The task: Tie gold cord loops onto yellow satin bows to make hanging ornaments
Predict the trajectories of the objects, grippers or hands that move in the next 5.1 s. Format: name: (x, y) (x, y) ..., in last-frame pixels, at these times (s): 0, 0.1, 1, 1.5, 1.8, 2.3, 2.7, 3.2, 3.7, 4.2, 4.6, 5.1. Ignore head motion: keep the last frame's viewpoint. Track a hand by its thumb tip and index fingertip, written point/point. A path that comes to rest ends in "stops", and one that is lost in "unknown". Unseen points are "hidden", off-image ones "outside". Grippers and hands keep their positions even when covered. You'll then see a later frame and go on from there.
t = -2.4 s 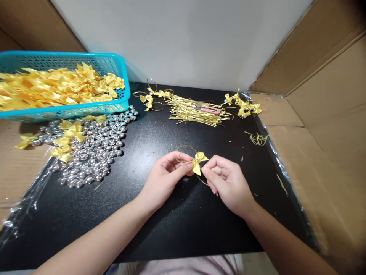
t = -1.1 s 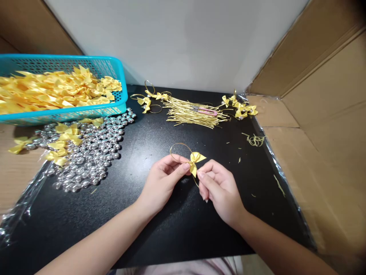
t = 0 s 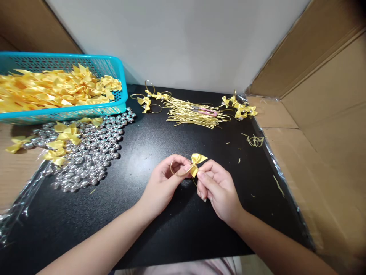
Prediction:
yellow satin bow: (196, 163) (196, 164) (195, 165) (196, 167) (196, 167) (198, 167) (198, 166) (199, 170) (198, 174) (197, 171) stops
left hand: (193, 167)/(190, 169) (195, 172)/(191, 169) (189, 164)/(187, 173) (187, 168)/(187, 174) (186, 170)/(186, 175) (188, 174)/(191, 176) (188, 172)/(189, 174) (187, 175)/(190, 178) (187, 171)/(188, 180) (189, 171)/(190, 179) stops
right hand: (198, 170)/(201, 179) (197, 170)/(200, 179) (197, 172)/(201, 181) (197, 172)/(200, 182) (197, 174)/(200, 182) (196, 173)/(199, 183) (197, 171)/(197, 183) (200, 173)/(198, 182) (200, 186)/(199, 200) (201, 185)/(201, 201) stops

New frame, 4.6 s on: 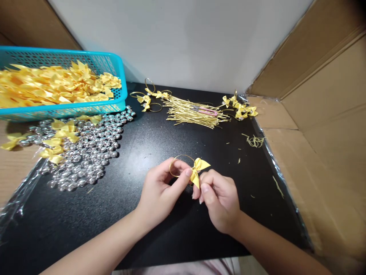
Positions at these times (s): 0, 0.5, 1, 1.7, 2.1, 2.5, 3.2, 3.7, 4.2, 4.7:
yellow satin bow: (198, 170) (198, 170) (198, 170) (197, 170) (196, 170) (197, 166) (194, 163) (192, 165) stops
gold cord loop: (180, 163) (180, 165) (179, 167) (180, 171) (180, 170) (177, 167) (178, 166) (180, 175) (184, 176) (186, 176)
left hand: (190, 170)/(190, 178) (190, 172)/(191, 179) (188, 174)/(189, 182) (189, 178)/(189, 183) (191, 176)/(191, 183) (187, 172)/(189, 176) (195, 170)/(191, 176) (195, 172)/(186, 181) (194, 173)/(186, 183) (190, 176)/(186, 185)
right hand: (201, 185)/(203, 201) (202, 184)/(202, 199) (201, 186)/(205, 200) (199, 186)/(202, 201) (197, 185)/(198, 198) (195, 182)/(197, 193) (198, 173)/(198, 184) (200, 175)/(194, 186) (202, 171)/(200, 167) (196, 171)/(194, 177)

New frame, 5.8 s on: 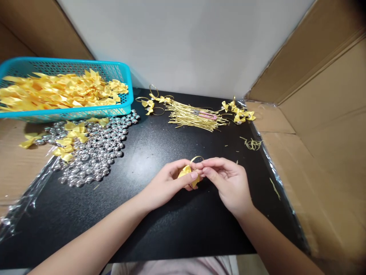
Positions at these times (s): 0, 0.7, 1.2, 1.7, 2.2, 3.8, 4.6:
yellow satin bow: (190, 176) (190, 177) (189, 175) (189, 175) (189, 174) (189, 166) (194, 170)
gold cord loop: (197, 160) (201, 168) (206, 168) (222, 166) (231, 167) (244, 191) (198, 185)
left hand: (200, 175)/(200, 175) (195, 175)/(196, 176) (198, 177)/(197, 173) (195, 177)/(198, 172) (197, 176)/(196, 171) (192, 169)/(193, 160) (197, 174)/(198, 167)
right hand: (202, 169)/(203, 166) (235, 158)/(239, 155) (236, 156)/(243, 153) (297, 154)/(316, 150) (325, 156)/(361, 150) unknown

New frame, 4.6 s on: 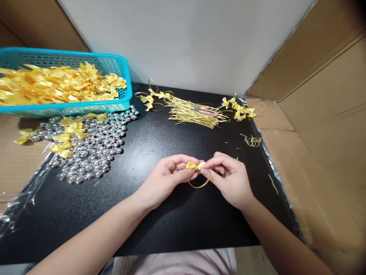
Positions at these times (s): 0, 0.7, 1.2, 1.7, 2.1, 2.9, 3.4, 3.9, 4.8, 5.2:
yellow satin bow: (196, 167) (199, 171) (189, 163) (184, 157) (194, 167) (200, 162) (197, 162) (200, 164) stops
gold cord loop: (199, 181) (209, 185) (206, 166) (219, 179) (183, 178) (192, 170) (196, 168) (200, 171) stops
left hand: (199, 170)/(199, 164) (205, 178)/(204, 170) (192, 166)/(200, 165) (187, 161)/(192, 160) (195, 166)/(197, 168) (197, 168)/(194, 169) (195, 163)/(190, 168) (191, 167)/(196, 166) (192, 167)/(193, 162) (197, 169)/(197, 169)
right hand: (202, 169)/(202, 171) (201, 171)/(200, 175) (251, 148)/(246, 149) unknown

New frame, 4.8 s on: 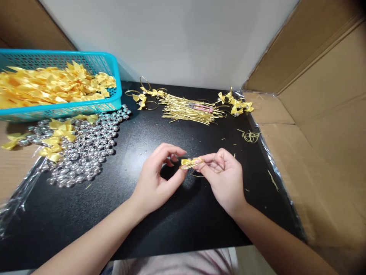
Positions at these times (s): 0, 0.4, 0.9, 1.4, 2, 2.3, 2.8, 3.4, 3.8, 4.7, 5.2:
yellow satin bow: (191, 162) (191, 164) (191, 163) (176, 151) (179, 148) (191, 159) (195, 163) (186, 161) (192, 163) (194, 162) (188, 161)
gold cord loop: (193, 168) (193, 170) (195, 172) (202, 161) (183, 163) (184, 166) (185, 167) (178, 163) (179, 168) stops
left hand: (185, 166)/(186, 160) (190, 168)/(190, 168) (190, 164)/(189, 160) (179, 151)/(175, 154) (179, 149)/(176, 149) (191, 163)/(190, 162) (194, 168)/(194, 169) (187, 163)/(183, 167) (191, 163)/(189, 165) (191, 167)/(190, 165) (186, 165)/(184, 165)
right hand: (195, 161)/(219, 170) (194, 162)/(219, 170) (194, 160)/(220, 168) (260, 150)/(271, 168) (199, 176)/(194, 170) (191, 161)/(200, 167) (194, 161)/(199, 168) (184, 175)/(195, 165) (184, 170)/(186, 176) (188, 168)/(187, 171) (196, 169)/(195, 160)

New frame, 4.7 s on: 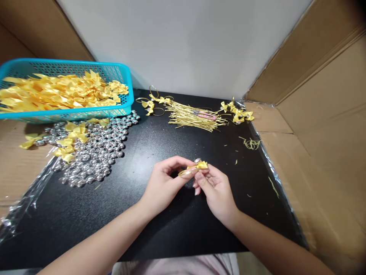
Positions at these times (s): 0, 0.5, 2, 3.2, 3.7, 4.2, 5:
yellow satin bow: (200, 166) (194, 165) (199, 174) (186, 110) (173, 42) (189, 72) (190, 110)
gold cord loop: (187, 173) (187, 173) (202, 184) (189, 133) (191, 62) (188, 108) (195, 126)
left hand: (197, 171)/(196, 169) (193, 169)/(190, 169) (199, 178)/(195, 179) (177, 113)/(175, 119) (164, 54)/(163, 71) (174, 92)/(177, 100) (180, 114)/(182, 125)
right hand: (195, 172)/(193, 175) (202, 173)/(201, 164) (200, 166)/(200, 169) (189, 118)/(188, 127) (225, 82)/(218, 98) (203, 90)/(201, 86) (212, 108)/(210, 120)

